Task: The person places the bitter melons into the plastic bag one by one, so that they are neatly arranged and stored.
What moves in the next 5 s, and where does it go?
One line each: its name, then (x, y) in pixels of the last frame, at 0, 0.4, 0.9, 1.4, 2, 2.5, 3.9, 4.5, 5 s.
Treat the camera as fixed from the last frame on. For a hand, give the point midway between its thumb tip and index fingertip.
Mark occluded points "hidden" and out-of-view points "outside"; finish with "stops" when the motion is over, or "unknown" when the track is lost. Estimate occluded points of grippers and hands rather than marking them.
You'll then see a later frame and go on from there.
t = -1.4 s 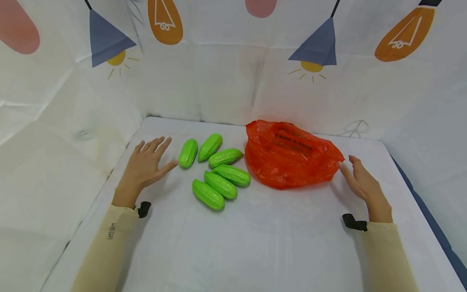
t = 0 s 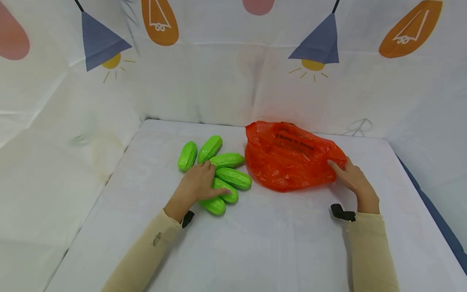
green bitter melon: (225, 190) (225, 190) (226, 191) (227, 192) (237, 191) (252, 178) (267, 148) (281, 141) (282, 148)
left hand: (221, 184) (221, 186) (225, 187) (230, 191) (239, 190) (252, 178) (269, 146) (286, 139) (284, 147)

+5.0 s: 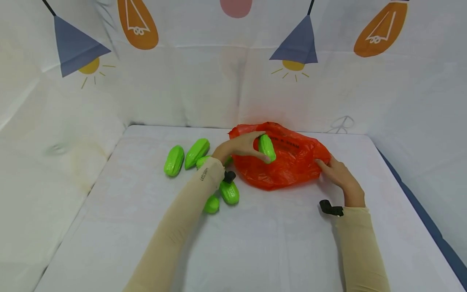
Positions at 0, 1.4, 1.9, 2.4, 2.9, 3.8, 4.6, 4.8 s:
green bitter melon: (267, 148) (259, 156) stops
left hand: (269, 146) (262, 154) (267, 148) (260, 144) (232, 146) (208, 150) (180, 152) (176, 156)

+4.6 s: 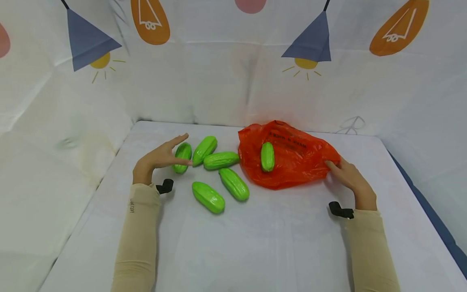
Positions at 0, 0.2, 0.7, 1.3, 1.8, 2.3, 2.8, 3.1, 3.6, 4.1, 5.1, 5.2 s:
green bitter melon: (182, 157) (182, 157) (183, 158) (184, 157) (190, 148) (207, 147) (223, 146) (233, 148) (243, 150) (262, 147) (290, 147) (291, 149)
left hand: (189, 150) (185, 153) (184, 157) (184, 156) (189, 147) (206, 145) (223, 145) (233, 150) (244, 152) (265, 147) (294, 147) (295, 149)

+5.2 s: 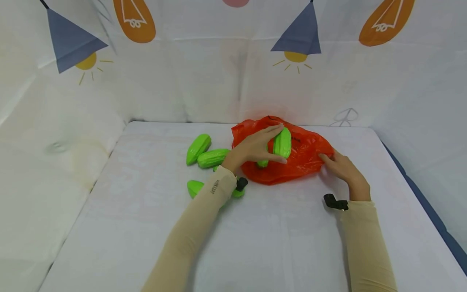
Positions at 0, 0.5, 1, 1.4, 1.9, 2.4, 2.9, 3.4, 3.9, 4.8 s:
green bitter melon: (282, 144) (284, 152) (281, 155) stops
left hand: (288, 144) (289, 151) (287, 154) (285, 157) (286, 158) (284, 158) (284, 158) (283, 151) (276, 149) (247, 146)

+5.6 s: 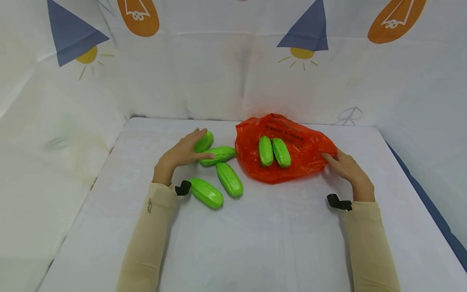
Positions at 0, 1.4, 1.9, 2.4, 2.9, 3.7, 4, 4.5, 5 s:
green bitter melon: (204, 143) (198, 144) (198, 144) (199, 144) (195, 135) (223, 141) (226, 141) (255, 134) (282, 139)
left hand: (209, 143) (199, 148) (200, 149) (201, 149) (197, 139) (225, 145) (230, 146) (260, 139) (287, 143)

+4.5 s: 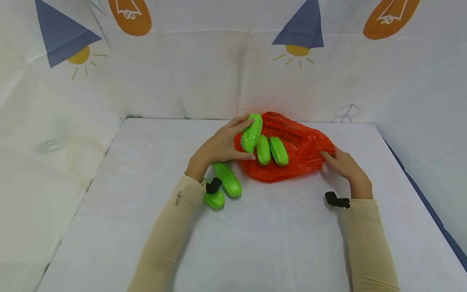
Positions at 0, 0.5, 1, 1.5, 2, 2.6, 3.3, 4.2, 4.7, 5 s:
green bitter melon: (251, 133) (278, 137) (287, 137) (294, 143) (293, 149) (292, 153) stops
left hand: (256, 139) (283, 142) (294, 139) (302, 145) (303, 151) (299, 158) (299, 158) (299, 157) (296, 156) (289, 151)

